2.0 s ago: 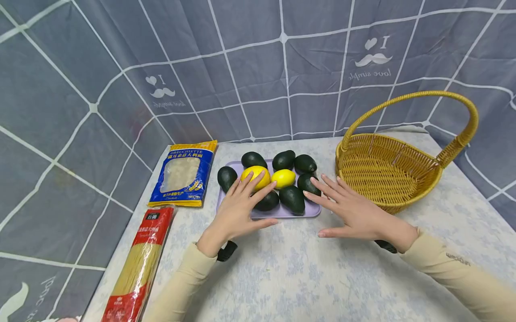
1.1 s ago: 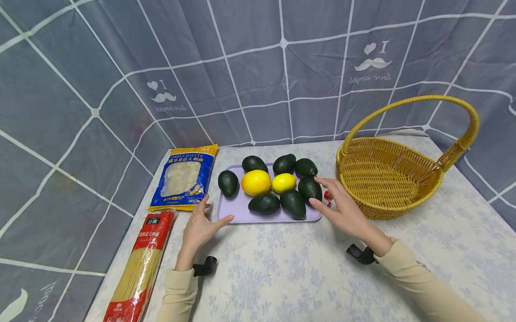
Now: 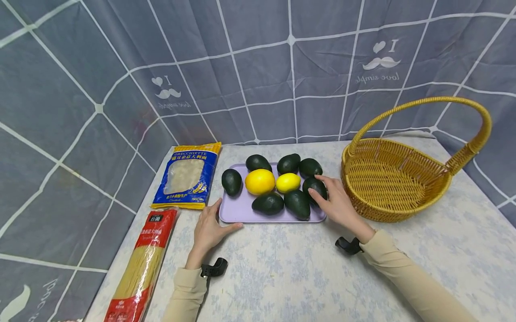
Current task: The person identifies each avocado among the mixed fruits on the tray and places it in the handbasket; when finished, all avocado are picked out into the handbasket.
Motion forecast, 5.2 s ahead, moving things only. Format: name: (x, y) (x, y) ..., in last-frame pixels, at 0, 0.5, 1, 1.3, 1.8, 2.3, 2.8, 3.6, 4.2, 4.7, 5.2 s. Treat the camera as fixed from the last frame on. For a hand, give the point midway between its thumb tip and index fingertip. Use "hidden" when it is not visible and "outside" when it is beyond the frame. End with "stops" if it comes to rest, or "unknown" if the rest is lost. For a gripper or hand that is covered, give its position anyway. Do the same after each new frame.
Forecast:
dark green avocado: (314, 190) (314, 188) (314, 187) (314, 188) (314, 190) (316, 190) (312, 188) (309, 186) (324, 186) (355, 182) (381, 172)
right hand: (311, 183) (308, 182) (308, 182) (309, 183) (310, 182) (311, 180) (310, 178) (313, 176) (327, 177) (358, 175) (383, 164)

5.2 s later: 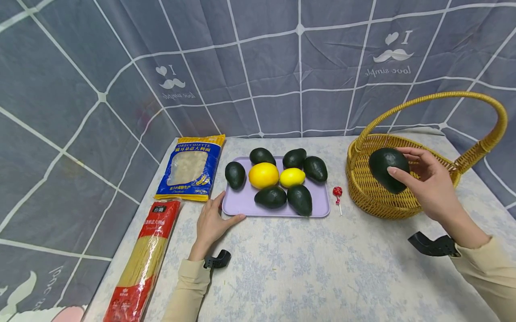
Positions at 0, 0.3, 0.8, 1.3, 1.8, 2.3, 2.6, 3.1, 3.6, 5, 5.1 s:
dark green avocado: (389, 170) (396, 160) (391, 151) (379, 152) (373, 156) stops
right hand: (392, 161) (397, 150) (389, 141) (376, 143) (367, 147) (376, 145) (376, 146) (382, 146) (400, 151) (314, 187) (308, 188)

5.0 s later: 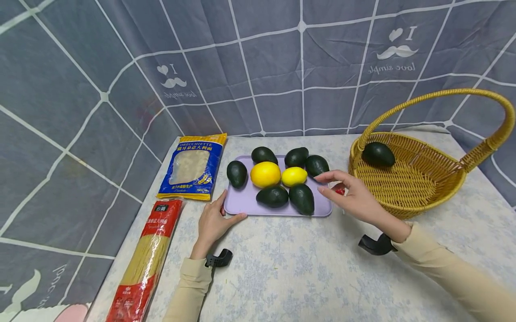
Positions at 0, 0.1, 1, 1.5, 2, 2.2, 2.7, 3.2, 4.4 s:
dark green avocado: (302, 199) (302, 199) (302, 199) (302, 198) (305, 199) (307, 200) (311, 192) (319, 187) (389, 173)
right hand: (316, 187) (310, 188) (293, 193) (294, 193) (298, 194) (300, 194) (306, 186) (316, 178) (390, 165)

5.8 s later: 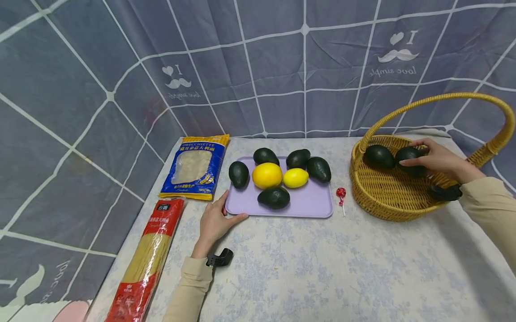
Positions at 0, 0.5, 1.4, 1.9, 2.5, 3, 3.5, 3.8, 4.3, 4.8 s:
right hand: (404, 153) (400, 158) (404, 161) (407, 168) (391, 177) (354, 178) (327, 174) (319, 164) (313, 157) (312, 158)

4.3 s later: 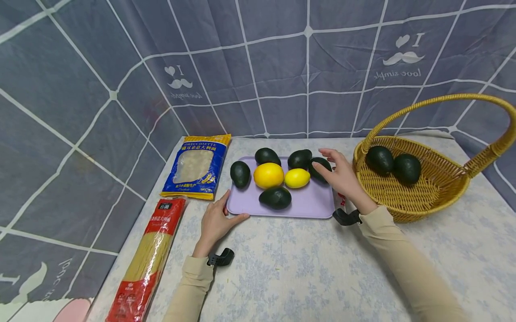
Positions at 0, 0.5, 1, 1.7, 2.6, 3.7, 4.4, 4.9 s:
dark green avocado: (320, 170) (320, 169) (319, 168) (318, 167) (320, 166) (316, 165) (320, 171) (345, 174)
right hand: (314, 157) (313, 159) (315, 161) (314, 164) (316, 163) (310, 158) (317, 164) (344, 169)

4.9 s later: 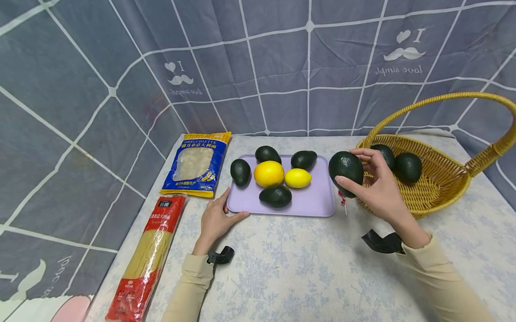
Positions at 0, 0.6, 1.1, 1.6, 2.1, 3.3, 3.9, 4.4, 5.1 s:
dark green avocado: (346, 173) (394, 169) (407, 163) (406, 170) (399, 172) (376, 171) (376, 168) (376, 169) (376, 173)
right hand: (344, 167) (389, 161) (404, 159) (398, 162) (387, 168) (368, 171) (367, 166) (366, 165) (376, 168)

